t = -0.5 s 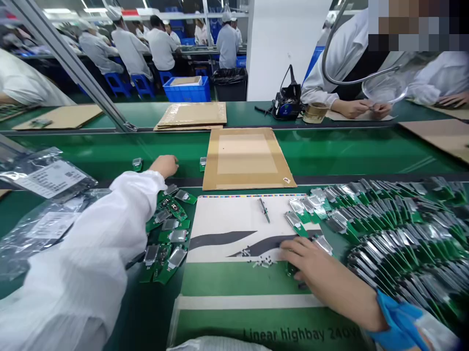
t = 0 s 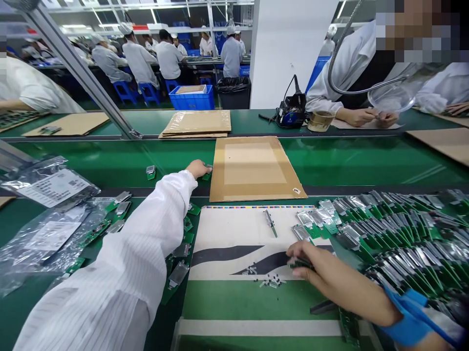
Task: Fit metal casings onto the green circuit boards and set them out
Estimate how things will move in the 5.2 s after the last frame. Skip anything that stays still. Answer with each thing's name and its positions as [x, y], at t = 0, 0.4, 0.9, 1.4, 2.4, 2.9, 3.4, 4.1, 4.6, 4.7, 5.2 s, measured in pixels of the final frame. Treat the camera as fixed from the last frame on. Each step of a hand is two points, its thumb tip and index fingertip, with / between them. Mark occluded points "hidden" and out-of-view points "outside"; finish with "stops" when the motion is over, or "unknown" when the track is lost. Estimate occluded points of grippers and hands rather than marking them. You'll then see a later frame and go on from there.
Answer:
green circuit board with metal casing: [299, 261] [286, 211] [275, 211] [277, 220] stops
green circuit board with metal casing: [207, 173] hidden hidden hidden hidden hidden [210, 340] [217, 319] [241, 318] [243, 319] [259, 346]
green circuit board with metal casing: [151, 172] hidden hidden hidden hidden [197, 223] [231, 318] [243, 315] [271, 315] [274, 318] [293, 344]
taped brown cardboard sheet: [254, 167] [254, 167] [254, 167] [257, 171] [240, 164] [243, 165] stops
tiny metal pin: hidden hidden hidden hidden hidden hidden hidden hidden [294, 311] [301, 316] [296, 334]
right hand: [298, 264]/[295, 263] [279, 213]/[281, 210] [271, 215]/[274, 211] [294, 183]/[298, 180] [274, 176]/[276, 173] [282, 184]/[280, 173] [275, 278]/[270, 284] [288, 274]/[274, 282] [316, 311]/[296, 319] [316, 316]/[302, 324] [328, 348]/outside

